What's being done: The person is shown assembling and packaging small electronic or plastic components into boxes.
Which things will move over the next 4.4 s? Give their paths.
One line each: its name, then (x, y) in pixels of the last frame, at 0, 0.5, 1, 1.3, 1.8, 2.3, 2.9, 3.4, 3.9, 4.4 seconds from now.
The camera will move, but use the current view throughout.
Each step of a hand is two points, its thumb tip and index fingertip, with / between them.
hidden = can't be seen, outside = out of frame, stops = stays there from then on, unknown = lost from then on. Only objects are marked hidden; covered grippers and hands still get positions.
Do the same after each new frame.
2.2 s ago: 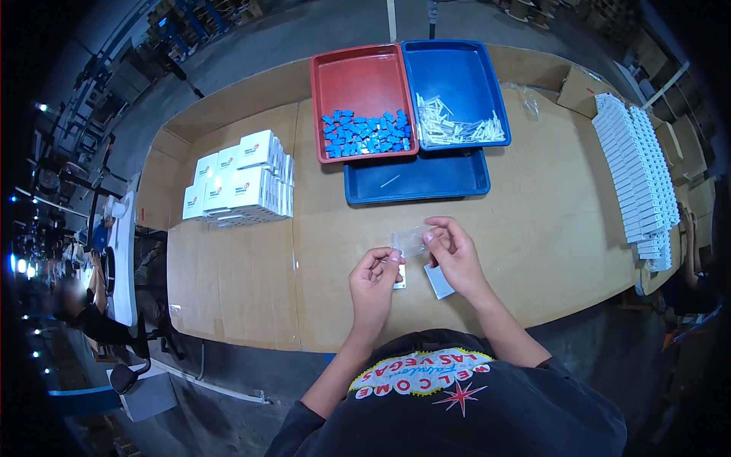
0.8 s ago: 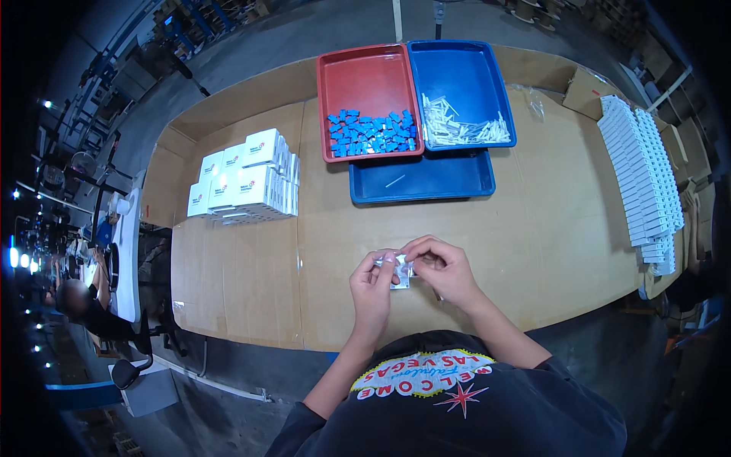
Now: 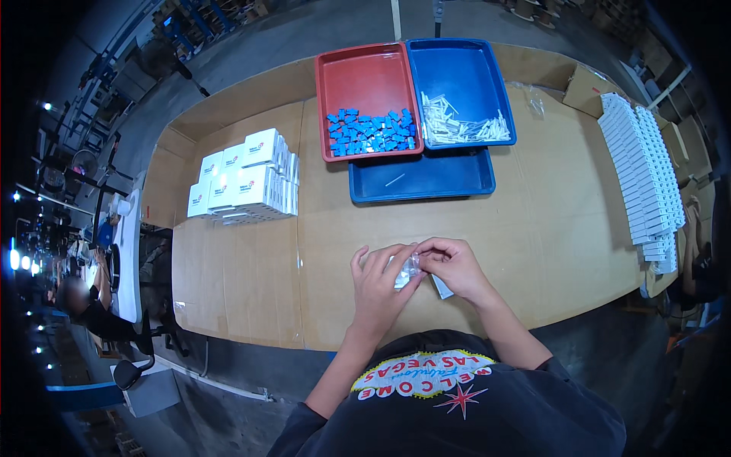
small clear plastic bag: (407, 270) (403, 275) (414, 286) (409, 292) (404, 292) (395, 281) (403, 279) (403, 288) (396, 286) (395, 291)
small metal screw: hidden hidden hidden hidden hidden (475, 128) (403, 263) hidden hidden hidden
left hand: (421, 276)/(413, 249) (426, 279)/(419, 262) (407, 277)/(428, 277) (402, 280)/(428, 284) (397, 279)/(420, 281) (380, 267)/(409, 264) (388, 264)/(413, 266) (394, 271)/(416, 270) (384, 272)/(412, 271) (382, 280)/(409, 277)
right hand: (417, 260)/(414, 255) (421, 270)/(415, 271) (459, 198)/(454, 198) (479, 133)/(477, 129) (476, 136)/(476, 132) (472, 132)/(471, 126) (413, 261)/(408, 256) (399, 278)/(401, 276) (434, 178)/(429, 180) (446, 124)/(449, 121)

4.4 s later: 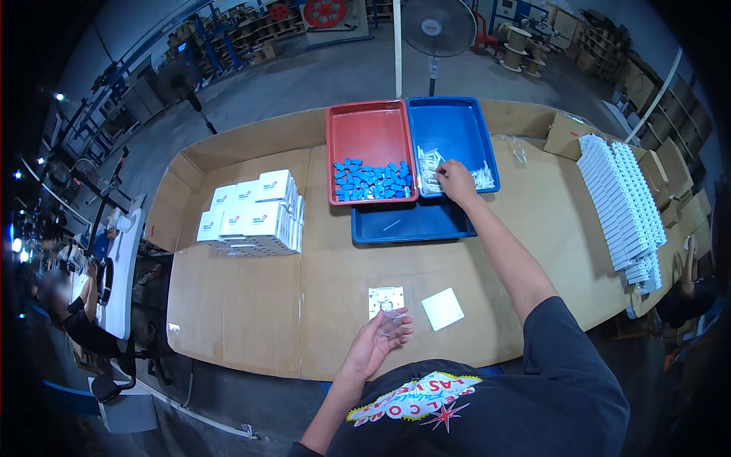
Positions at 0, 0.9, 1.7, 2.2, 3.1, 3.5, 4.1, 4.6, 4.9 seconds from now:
white plastic wall plug: (437, 173) (397, 295) (399, 328) (398, 327) (391, 331) (389, 332) stops
right hand: (436, 175)/(439, 173) (407, 290)/(406, 288) (403, 309)/(398, 316) (401, 303)/(395, 309) (464, 182)/(460, 182) (462, 183)/(459, 180) (460, 181)/(459, 179) (467, 172)/(467, 169) (477, 185)/(474, 183)

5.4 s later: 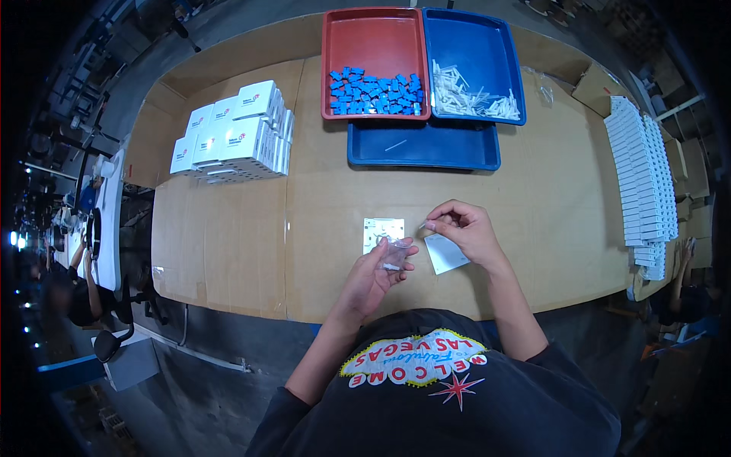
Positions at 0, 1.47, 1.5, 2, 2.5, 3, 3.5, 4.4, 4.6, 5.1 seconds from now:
small clear plastic bag: (393, 256) (402, 255) (402, 256) (397, 256) (409, 274) (413, 273) (405, 265) (394, 247) (399, 253) (400, 258)
white plastic wall plug: (391, 266) (400, 264) (401, 265) (393, 266) (406, 280) (408, 279) (401, 273) (393, 257) (396, 264) hidden
white plastic wall plug: hidden hidden hidden hidden hidden hidden (453, 81) (415, 210) (404, 234) (397, 256)
left hand: (381, 240)/(408, 241) (389, 241)/(409, 243) (389, 242)/(410, 244) (387, 243)/(412, 243) (402, 266)/(422, 258) (406, 264)/(426, 259) (398, 257)/(417, 252) (377, 235)/(403, 232) (384, 239)/(406, 239) (389, 244)/(407, 246)
right hand: (432, 223)/(432, 217) (401, 247)/(393, 248) (401, 248)/(392, 249) (425, 192)/(420, 196) (451, 89)/(451, 85) (449, 90)/(450, 87) (452, 88)/(452, 84) (419, 202)/(416, 197) (411, 228)/(409, 223) (407, 246)/(403, 251)

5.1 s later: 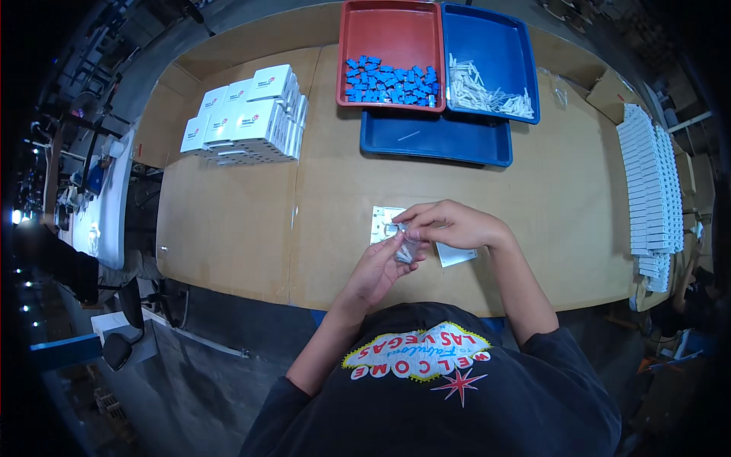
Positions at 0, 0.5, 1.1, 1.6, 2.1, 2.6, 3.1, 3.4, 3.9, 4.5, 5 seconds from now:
small clear plastic bag: (407, 248) (405, 245) (407, 248) (403, 249) (406, 224) (419, 240) (410, 238) (414, 230) (407, 225) stops
thin clear splice sleeve: hidden hidden (482, 97) (510, 65) (434, 199) (423, 227) hidden hidden hidden hidden hidden
left hand: (396, 234)/(415, 237) (392, 229)/(414, 232) (394, 235)/(419, 236) (395, 245)/(414, 235) (391, 213)/(412, 212) (408, 225)/(427, 228) (401, 224)/(421, 229) (411, 233)/(422, 235) (394, 224)/(395, 216) stops
right hand: (415, 235)/(410, 241) (408, 232)/(400, 235) (490, 103)/(484, 100) (519, 66)/(516, 65) (455, 187)/(453, 182) (429, 223)/(428, 219) (425, 234)/(421, 232) (423, 227)/(420, 217) (416, 224)/(414, 213) (416, 216)/(414, 213) (413, 217)/(411, 216)

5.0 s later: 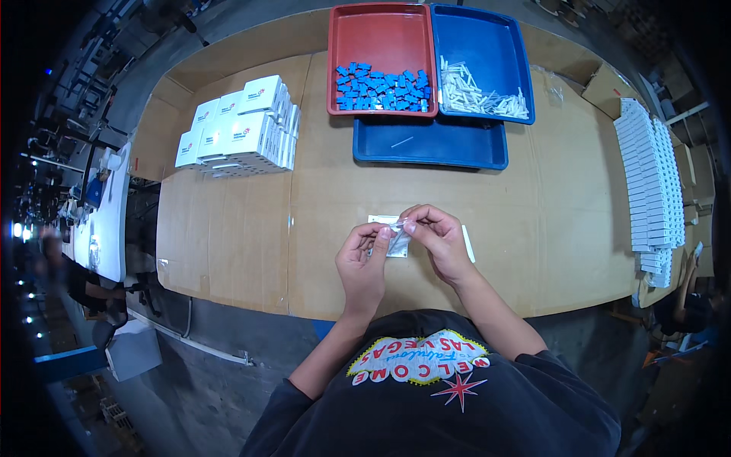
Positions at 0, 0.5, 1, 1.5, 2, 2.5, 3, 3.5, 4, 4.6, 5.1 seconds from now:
small clear plastic bag: (397, 236) (399, 236) (400, 236) (417, 235) (417, 238) (400, 235) (391, 234) (391, 239) (387, 240) (389, 239) (393, 242)
left hand: (385, 232)/(385, 226) (392, 234)/(393, 227) (385, 227)/(394, 223) (397, 235)/(404, 228) (400, 241)/(399, 235) (392, 241)/(391, 230) (387, 238)/(386, 222) (382, 242)/(381, 233) (376, 242)/(380, 235) (384, 256)/(384, 239) (390, 264)/(391, 242)
right hand: (407, 226)/(405, 225) (402, 231)/(398, 225) (412, 229)/(409, 229) (437, 235)/(428, 226) (414, 248)/(407, 223) (408, 239)/(405, 218) (411, 231)/(404, 220) (406, 239)/(406, 231) (402, 243)/(404, 239) (404, 244)/(406, 241) (411, 248)/(412, 244)

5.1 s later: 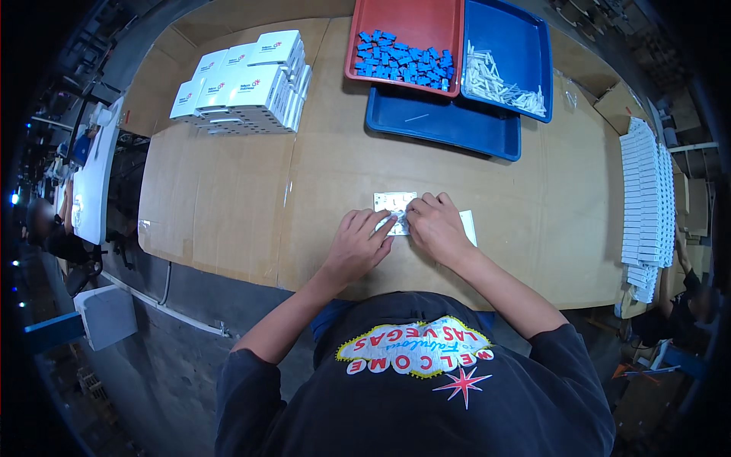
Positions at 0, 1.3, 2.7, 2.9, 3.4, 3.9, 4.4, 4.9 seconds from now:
small clear plastic bag: (397, 218) (400, 217) (400, 217) (400, 217) (397, 215) (395, 213) (393, 211) (383, 212)
small blue connector: hidden hidden (429, 182) (396, 198) (387, 204) (391, 196) (394, 188) (389, 196)
left hand: (391, 241)/(395, 218) (392, 238)/(381, 197) (395, 239)/(381, 194) (396, 239)/(380, 194) (394, 239)/(379, 193) (393, 240)/(380, 194) (391, 235)/(374, 189) (388, 230)/(358, 185)
right hand: (414, 226)/(415, 223) (418, 62)/(410, 50) (427, 191)/(427, 176) (401, 205)/(398, 190) (391, 211)/(388, 195) (389, 215)/(387, 198) (445, 240)/(442, 211) (454, 243)/(454, 230)

